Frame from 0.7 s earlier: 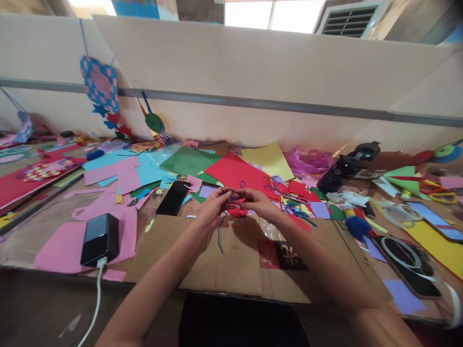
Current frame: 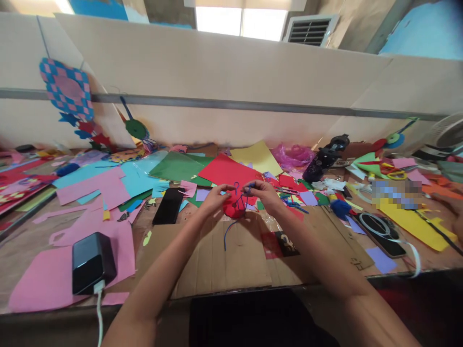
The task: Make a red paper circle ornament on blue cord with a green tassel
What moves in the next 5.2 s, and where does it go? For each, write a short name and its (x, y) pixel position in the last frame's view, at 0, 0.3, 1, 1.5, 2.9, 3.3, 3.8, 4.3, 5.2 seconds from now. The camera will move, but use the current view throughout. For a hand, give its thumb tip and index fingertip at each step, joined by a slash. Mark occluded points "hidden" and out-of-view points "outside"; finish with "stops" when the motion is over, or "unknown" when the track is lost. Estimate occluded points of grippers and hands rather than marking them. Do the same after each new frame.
left hand: (234, 194)/(236, 190) (244, 198)/(245, 197) (241, 201)/(241, 204) (238, 199)/(238, 200) (243, 202)/(243, 204) stops
right hand: (244, 189)/(244, 188) (244, 187)/(242, 186) (252, 192)/(252, 191) (246, 209)/(244, 203) (253, 201)/(254, 196) (254, 198)/(254, 192) (250, 200)/(249, 198) (250, 199)/(253, 203) (261, 195)/(262, 198)

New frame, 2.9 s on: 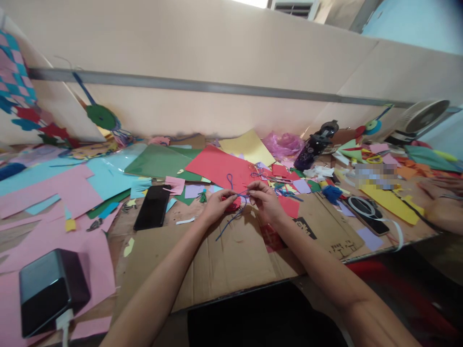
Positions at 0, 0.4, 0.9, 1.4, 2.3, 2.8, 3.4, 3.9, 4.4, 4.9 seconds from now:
left hand: (238, 196)/(238, 198) (238, 196)/(238, 198) (238, 196)/(238, 198) (238, 196)/(237, 198) (239, 195)/(236, 198) (239, 196)/(236, 198) (237, 197)/(237, 199) (236, 197)/(237, 199) (224, 196)/(224, 187) (225, 201)/(223, 187)
right hand: (249, 193)/(250, 188) (251, 190)/(249, 184) (245, 193)/(244, 191) (246, 192)/(249, 195) (259, 186)/(260, 190) (287, 189)/(287, 195) (241, 196)/(240, 193) (241, 197)/(244, 195) (243, 201)/(242, 201) (243, 196)/(242, 196)

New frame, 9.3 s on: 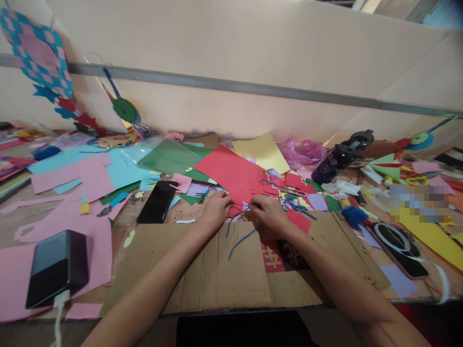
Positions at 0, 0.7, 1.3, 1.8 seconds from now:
left hand: (231, 203)/(234, 205) (230, 203)/(234, 205) (210, 191)/(214, 185) (210, 187)/(212, 187)

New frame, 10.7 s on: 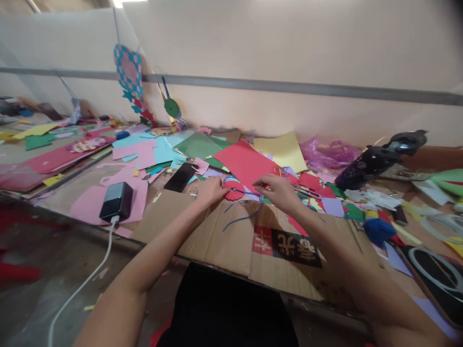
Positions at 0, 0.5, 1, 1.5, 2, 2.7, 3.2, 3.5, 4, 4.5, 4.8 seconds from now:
red paper circle ornament on blue cord: (234, 190) (236, 188) (245, 182) (251, 181) (256, 182) (254, 188) (253, 193) hidden hidden hidden (249, 197)
left hand: (229, 189)/(222, 188) (232, 184)/(228, 178) (240, 181)/(232, 177) (250, 169)/(250, 173) (252, 173)/(250, 185) (191, 169)/(186, 165) (190, 177)/(184, 169) (193, 173)/(181, 163) unknown
right hand: (257, 186)/(252, 187) (253, 190)/(250, 189) (253, 183)/(252, 186) (259, 180)/(259, 185) (262, 177)/(263, 181) (258, 183)/(262, 189) (257, 187)/(260, 194) unknown

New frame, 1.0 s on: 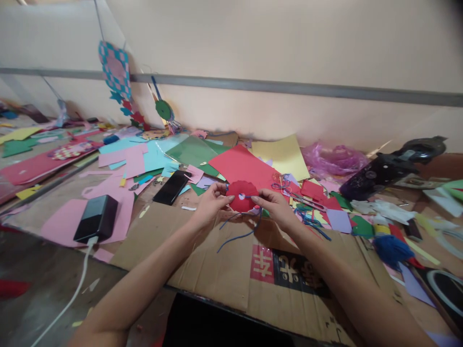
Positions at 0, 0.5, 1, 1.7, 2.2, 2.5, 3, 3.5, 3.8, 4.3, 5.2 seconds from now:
red paper circle ornament on blue cord: (242, 196) (249, 197) (254, 198) (252, 202) (251, 206) hidden hidden hidden (247, 211) (248, 208) (251, 210)
left hand: (237, 196)/(228, 190) (247, 184)/(247, 187) (249, 189)/(247, 200) (183, 179)/(177, 173) (183, 186)/(176, 177) (185, 183)/(173, 171) unknown
right hand: (251, 197)/(250, 199) (257, 196)/(258, 199) (261, 192)/(262, 195) (257, 196)/(261, 201) (255, 200)/(259, 206) unknown

